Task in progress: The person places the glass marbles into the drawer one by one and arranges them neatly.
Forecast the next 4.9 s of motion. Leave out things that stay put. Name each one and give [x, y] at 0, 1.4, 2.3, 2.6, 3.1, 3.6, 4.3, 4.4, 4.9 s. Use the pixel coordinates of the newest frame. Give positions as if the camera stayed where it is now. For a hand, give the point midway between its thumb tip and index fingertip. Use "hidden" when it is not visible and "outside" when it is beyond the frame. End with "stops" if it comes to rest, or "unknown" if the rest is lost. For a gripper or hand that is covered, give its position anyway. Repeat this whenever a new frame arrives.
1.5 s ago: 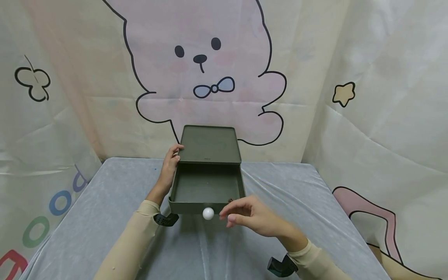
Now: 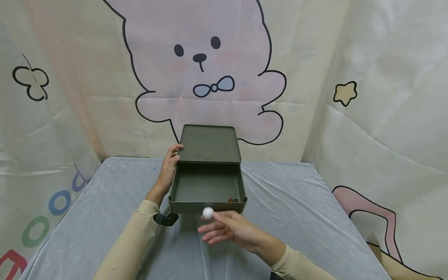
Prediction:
dark green drawer with white knob: [208, 193] [208, 190] [209, 186] [210, 184] [209, 181] [209, 179] [209, 177] stops
right hand: [208, 219] [207, 213] [208, 207] [209, 204] [208, 199] [207, 195] [208, 191] [208, 190] [208, 187]

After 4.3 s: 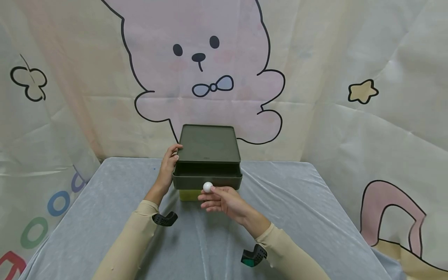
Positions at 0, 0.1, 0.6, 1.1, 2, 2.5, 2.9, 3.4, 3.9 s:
dark green drawer with white knob: [208, 177] [208, 177] [207, 175] [208, 173] [209, 170] stops
right hand: [207, 191] [207, 191] [207, 187] [208, 184] [210, 178] stops

